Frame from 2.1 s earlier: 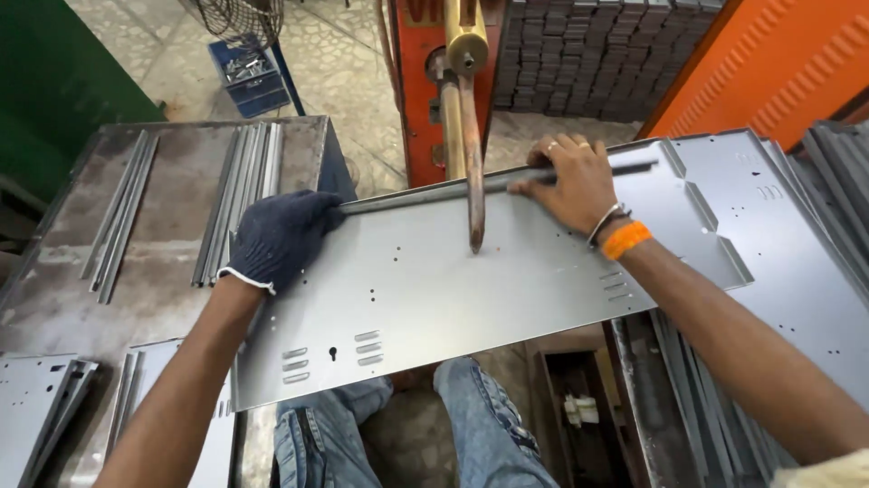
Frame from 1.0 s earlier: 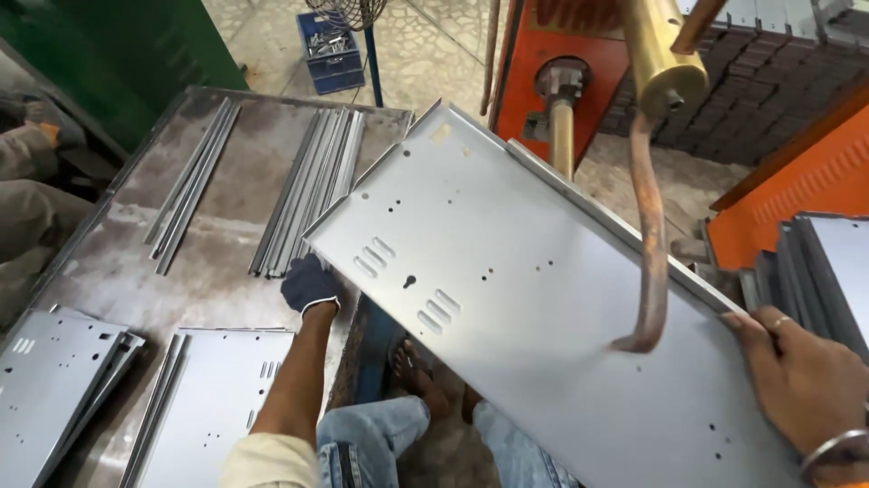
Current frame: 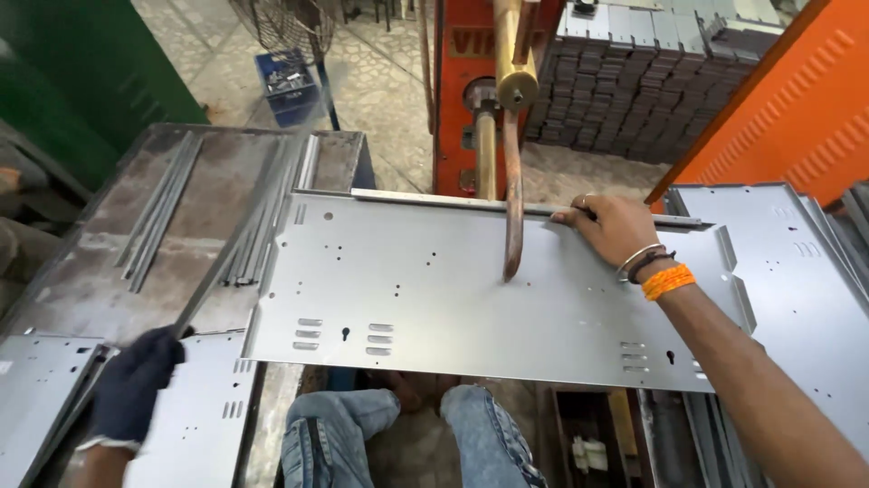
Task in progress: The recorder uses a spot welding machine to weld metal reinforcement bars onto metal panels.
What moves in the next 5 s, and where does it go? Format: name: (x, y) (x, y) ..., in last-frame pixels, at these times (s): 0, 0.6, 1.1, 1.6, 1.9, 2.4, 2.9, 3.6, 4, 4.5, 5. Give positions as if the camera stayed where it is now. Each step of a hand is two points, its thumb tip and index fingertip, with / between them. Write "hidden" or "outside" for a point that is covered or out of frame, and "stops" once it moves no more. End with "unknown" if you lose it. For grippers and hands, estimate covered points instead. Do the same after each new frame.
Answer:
grey sheet metal panel with vents: (496, 289) (503, 297) (507, 301) (509, 300) (511, 305) (513, 302) (508, 299) (501, 301) stops
thin grey metal reinforcement strip: (234, 244) (340, 261) (515, 273) (539, 251) (546, 256) (561, 237) (559, 235) (594, 178) (600, 179) (546, 251) (548, 266)
left hand: (169, 346)/(181, 334) (143, 308)/(150, 298) (361, 262)/(357, 254) (405, 244)/(405, 220) (400, 238)/(394, 229) (404, 219)/(396, 219) (404, 215)/(406, 213) stops
right hand: (561, 213)/(575, 210) (558, 215)/(576, 214) (556, 214)/(571, 214) (562, 215)/(569, 209) (557, 227)/(574, 213) (586, 231)/(596, 233) (588, 230)/(599, 231) (592, 152)/(614, 132) (597, 172)/(594, 162) (536, 259)/(536, 250) (546, 263)/(555, 257)

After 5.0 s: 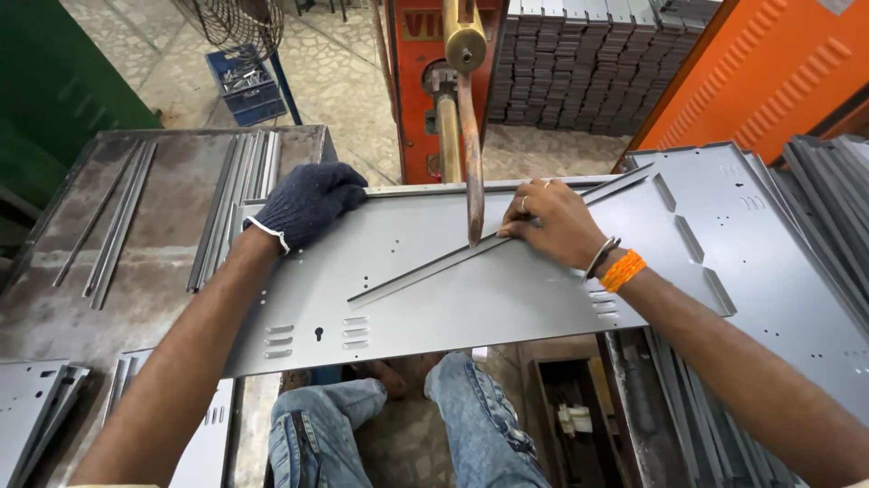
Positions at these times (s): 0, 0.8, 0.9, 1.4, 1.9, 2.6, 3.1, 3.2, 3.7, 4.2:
long shiny metal bar: (482, 186) (490, 183) (489, 183) (481, 184) (482, 183) (465, 181) (463, 180) (462, 179) (468, 181) (475, 183)
thin grey metal reinforcement strip: (502, 235) (491, 194) (489, 193) (482, 193) (483, 191) (467, 191) (465, 189) (464, 189) (469, 192) (475, 191)
left hand: (357, 193)/(359, 192) (356, 186)/(359, 186) (353, 182)/(355, 184) (307, 202)/(303, 188) (306, 203)/(313, 190) (275, 191)/(283, 180) (260, 178)/(277, 163) (257, 180)/(275, 163) (298, 200)/(307, 185) (297, 205)/(296, 194)
right hand: (500, 232)/(509, 225) (482, 190)/(496, 177) (486, 193)/(497, 180) (484, 188)/(484, 181) (494, 186)/(497, 177) (487, 185)/(489, 177) (487, 184)/(486, 179) (487, 186)/(490, 183) (485, 185)/(493, 185) (515, 183)/(532, 183)

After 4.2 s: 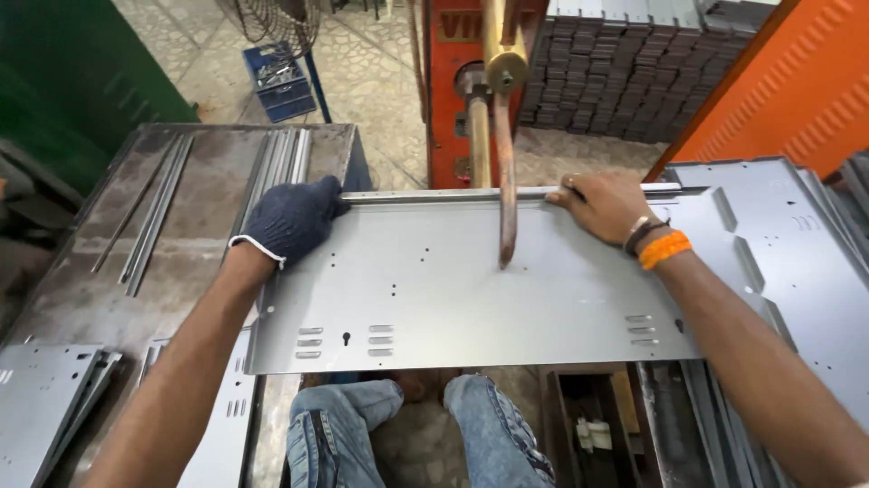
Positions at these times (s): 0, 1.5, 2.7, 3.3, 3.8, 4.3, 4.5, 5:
grey sheet metal panel with vents: (492, 279) (592, 357) (690, 361) (452, 364) (427, 365) (403, 356) (370, 368) (329, 374)
long shiny metal bar: (511, 192) (602, 257) (697, 256) (457, 259) (430, 256) (396, 250) (368, 263) (336, 274)
thin grey metal reinforcement strip: (511, 201) (600, 267) (695, 267) (456, 269) (428, 265) (395, 258) (367, 271) (335, 282)
left hand: (329, 208)/(328, 197) (430, 268)/(418, 262) (500, 254)/(498, 200) (294, 270)/(289, 255) (483, 270)/(462, 267) (462, 263)/(441, 263) (430, 271)/(407, 273) (384, 275)/(364, 275)
right hand: (552, 194)/(570, 194) (637, 268)/(677, 265) (717, 262)/(750, 255) (599, 260)/(612, 262) (575, 260)/(595, 269) (546, 259)/(554, 252) (553, 270)/(551, 250) (560, 271)/(537, 245)

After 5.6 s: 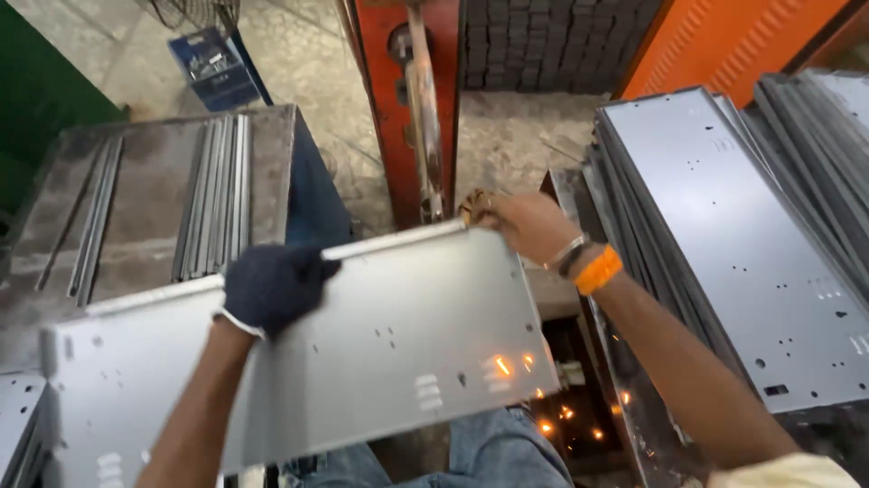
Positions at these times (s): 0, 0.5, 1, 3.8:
grey sheet metal panel with vents: (301, 359) (400, 458) (410, 468) (167, 386)
long shiny metal bar: (288, 264) (385, 362) (391, 367) (366, 316)
thin grey metal reinforcement strip: (288, 272) (385, 369) hidden hidden
left hand: (337, 267)/(323, 259) (432, 370)/(411, 363) (443, 389)/(422, 367) (312, 309)/(324, 307)
right hand: (485, 222)/(478, 213) (517, 364)/(520, 326) (501, 370)/(507, 335) unknown

